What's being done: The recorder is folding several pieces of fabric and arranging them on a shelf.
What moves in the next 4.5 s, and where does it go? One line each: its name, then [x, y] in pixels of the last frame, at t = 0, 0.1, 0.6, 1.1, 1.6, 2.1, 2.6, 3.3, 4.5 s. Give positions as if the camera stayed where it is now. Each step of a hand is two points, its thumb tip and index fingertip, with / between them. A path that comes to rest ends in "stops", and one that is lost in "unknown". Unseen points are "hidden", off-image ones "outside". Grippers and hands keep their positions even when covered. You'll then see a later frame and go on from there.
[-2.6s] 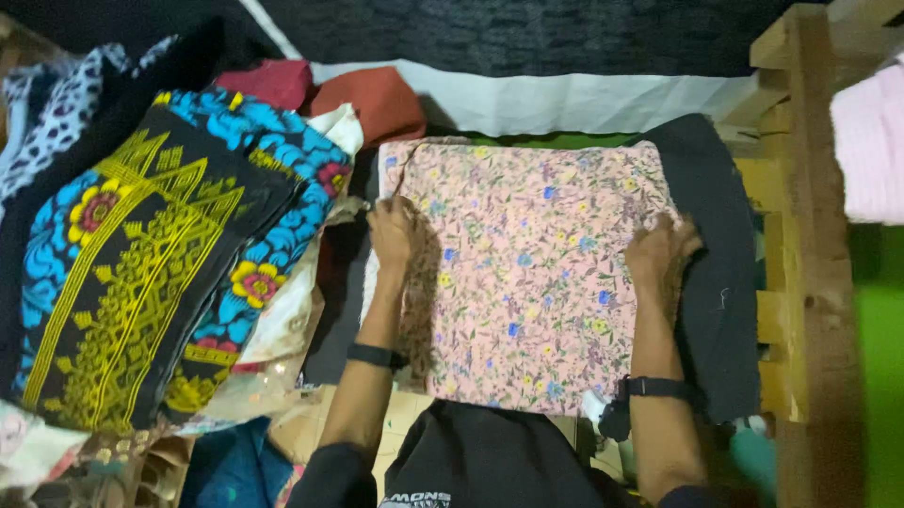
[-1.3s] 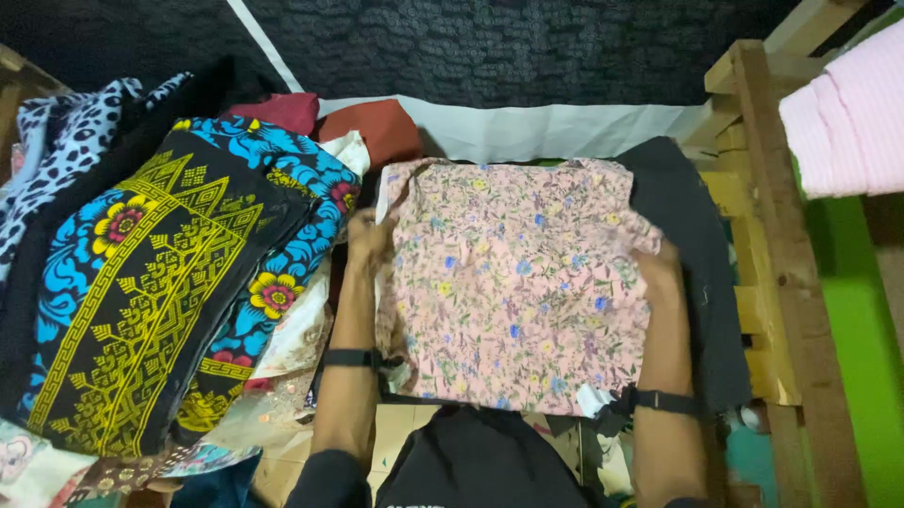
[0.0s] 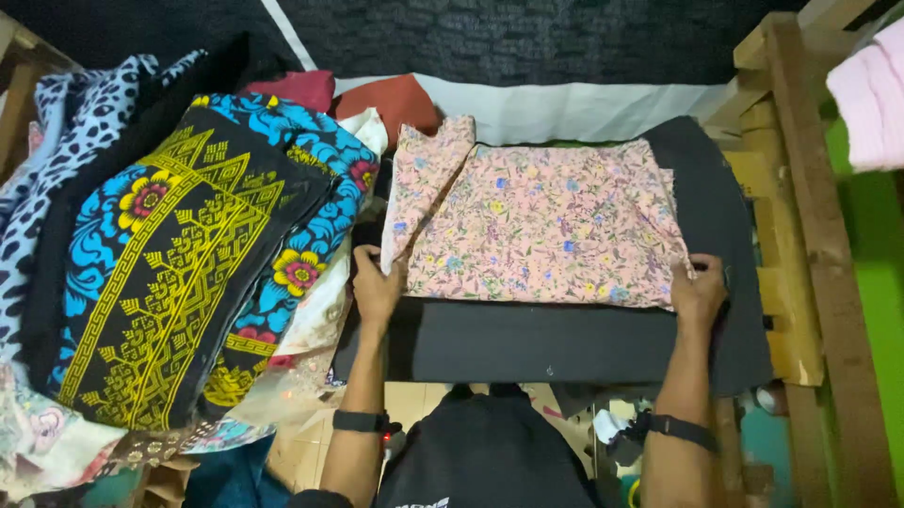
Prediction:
pink floral garment: [540, 220] [533, 230] [522, 269] [526, 289] [514, 281] [526, 270] [525, 262] [514, 287] [522, 268]
left hand: [391, 259]/[379, 256] [393, 272]/[381, 267] [370, 318]/[366, 318] [369, 355]/[365, 359] [420, 270]/[402, 261] [375, 199]/[361, 184] [409, 236]/[391, 204] [377, 261]/[364, 235] [406, 256]/[374, 232]
right hand: [677, 263]/[689, 262] [676, 270]/[687, 269] [677, 336]/[682, 337] [672, 360]/[702, 354] [540, 289]/[558, 271] [446, 254]/[447, 221] [508, 269]/[516, 242] [604, 325]/[645, 306] [621, 277]/[669, 269]

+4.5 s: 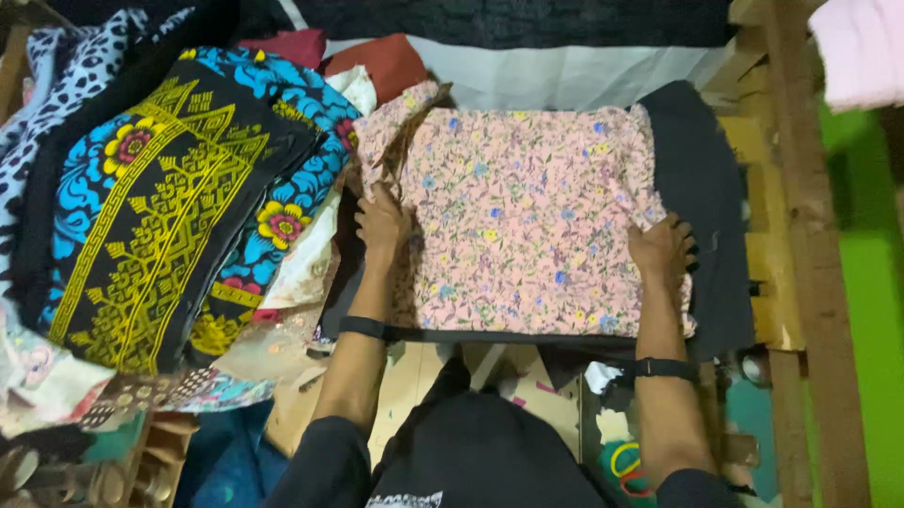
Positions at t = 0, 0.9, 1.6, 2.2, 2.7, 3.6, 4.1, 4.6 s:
pink floral garment: [527, 222] [527, 218] [572, 91] [524, 189] [526, 209] [528, 204] [544, 208] [578, 92]
left hand: [410, 211]/[377, 187] [389, 185]/[375, 174] [396, 60]/[377, 40] [397, 233]/[367, 224] [387, 257]/[364, 241] [422, 191]/[392, 177] [423, 170]/[417, 177] [406, 63]/[402, 60]
right hand: [626, 229]/[675, 220] [678, 196]/[689, 190] [746, 99]/[788, 58] [658, 246]/[683, 236] [647, 273]/[680, 246] [634, 219]/[658, 208] [657, 202]/[662, 209] [732, 97]/[766, 71]

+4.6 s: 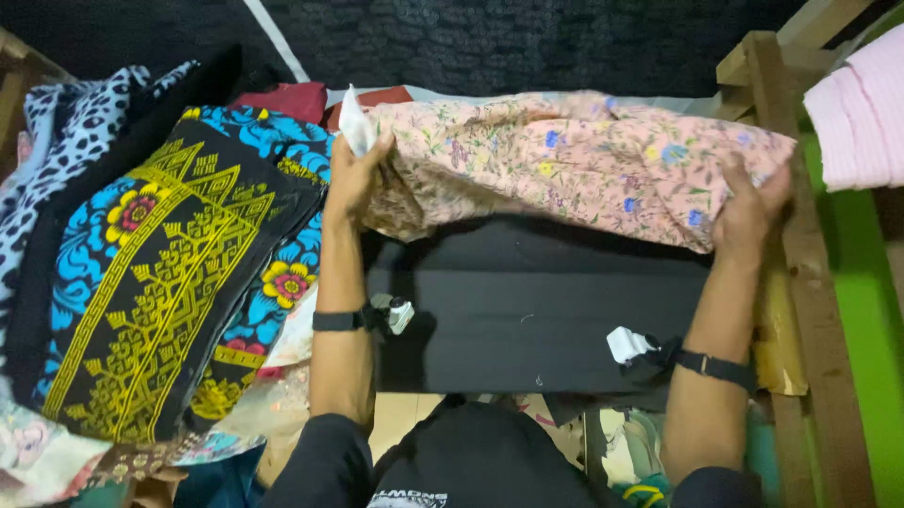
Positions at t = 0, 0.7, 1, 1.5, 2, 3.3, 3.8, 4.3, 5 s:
pink floral garment: [565, 165] [529, 283] [533, 294] [537, 292] [522, 293] [515, 313] [521, 240] [516, 291] [531, 272]
left hand: [389, 140]/[386, 135] [357, 320]/[351, 310] [359, 331]/[334, 312] [463, 336]/[449, 293] [437, 318]/[420, 287] [418, 227]/[429, 215] [409, 253]/[410, 240] [378, 290]/[362, 251] [399, 190]/[385, 178]
right hand: [720, 168]/[753, 143] [694, 329]/[721, 316] [699, 321]/[720, 315] [559, 329]/[583, 292] [579, 325]/[616, 293] [588, 290]/[587, 274] [621, 301]/[617, 269] [622, 317]/[638, 282] [553, 276]/[582, 244]

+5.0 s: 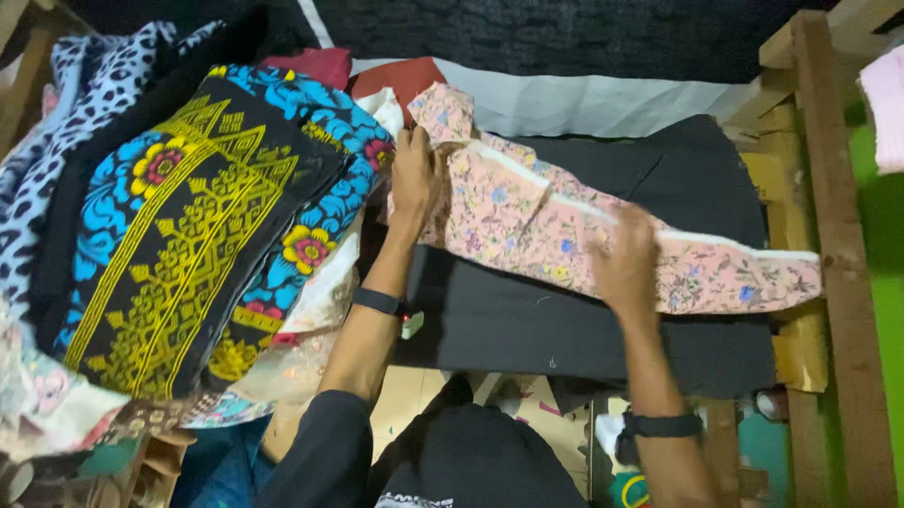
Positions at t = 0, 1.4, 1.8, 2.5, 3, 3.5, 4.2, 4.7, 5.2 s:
pink floral garment: [572, 233] [552, 242] [546, 272] [556, 271] [545, 256] [540, 247] [550, 258] [569, 269] [555, 266]
left hand: [436, 145]/[422, 131] [454, 273]/[472, 241] [489, 288]/[471, 242] [418, 224]/[412, 206] [404, 212]/[405, 198] [400, 220]/[412, 205] [401, 210]/[401, 194] [473, 248]/[458, 210] [463, 246]/[436, 209]
right hand: [594, 238]/[627, 205] [622, 295]/[592, 252] [553, 299]/[567, 253] [532, 238]/[543, 216] [438, 243]/[426, 197] [426, 194]/[429, 166] [466, 197]/[471, 200] [485, 264]/[495, 235] [589, 275]/[617, 245]

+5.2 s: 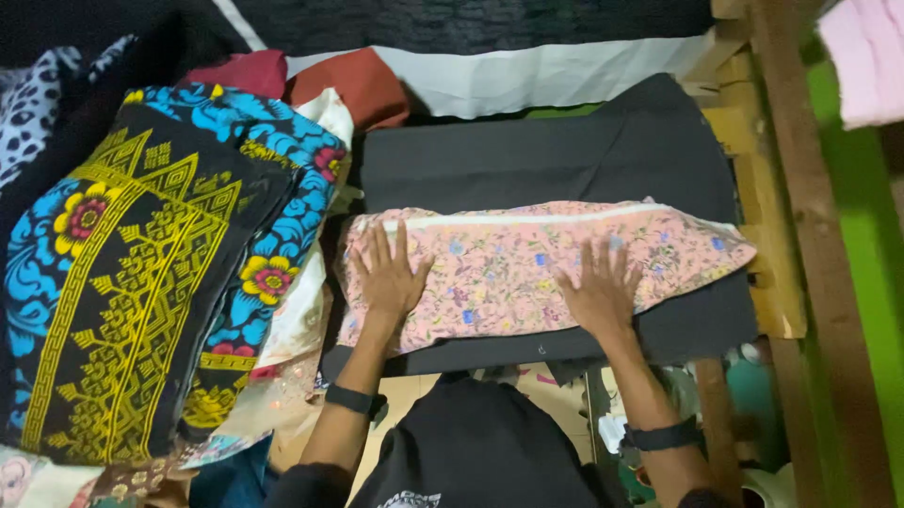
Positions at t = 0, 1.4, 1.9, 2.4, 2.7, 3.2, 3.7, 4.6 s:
pink floral garment: [525, 271] [519, 268] [514, 277] [483, 283] [460, 288] [465, 276] [450, 287] [451, 283]
left hand: [430, 260]/[398, 226] [605, 234]/[608, 212] [619, 210]/[615, 194] [545, 218]/[558, 205] [487, 243]/[489, 212] [471, 262]/[465, 230] [497, 301]/[476, 301] [467, 322]/[462, 302]
right hand: [560, 277]/[586, 243] [650, 298]/[678, 284] [653, 293]/[679, 276] [572, 323]/[570, 299] [512, 333]/[500, 304] [514, 305]/[517, 265] [484, 235]/[468, 218] [482, 232]/[481, 213]

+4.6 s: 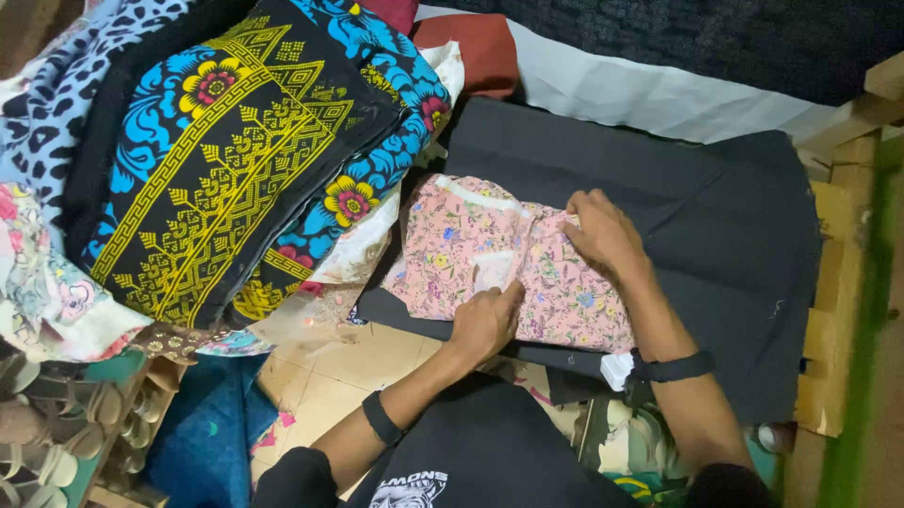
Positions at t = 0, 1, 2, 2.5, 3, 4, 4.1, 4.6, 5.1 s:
pink floral garment: [511, 265] [520, 270] [573, 289] [574, 290] [506, 272] [494, 290] [496, 293] [495, 287] [516, 292]
left hand: [517, 307]/[518, 287] [531, 320]/[494, 264] [688, 289]/[731, 288] [640, 240]/[654, 231] [458, 250]/[459, 233] [508, 337]/[479, 285] [507, 340]/[479, 285] [472, 366]/[451, 355] [483, 337]/[463, 313]
right hand: [560, 226]/[563, 208] [544, 257]/[564, 228] [691, 343]/[697, 331] [632, 340]/[687, 309] [473, 336]/[463, 296] [472, 258]/[462, 231] [488, 244]/[485, 215] [536, 227]/[551, 220] [581, 275]/[572, 269]

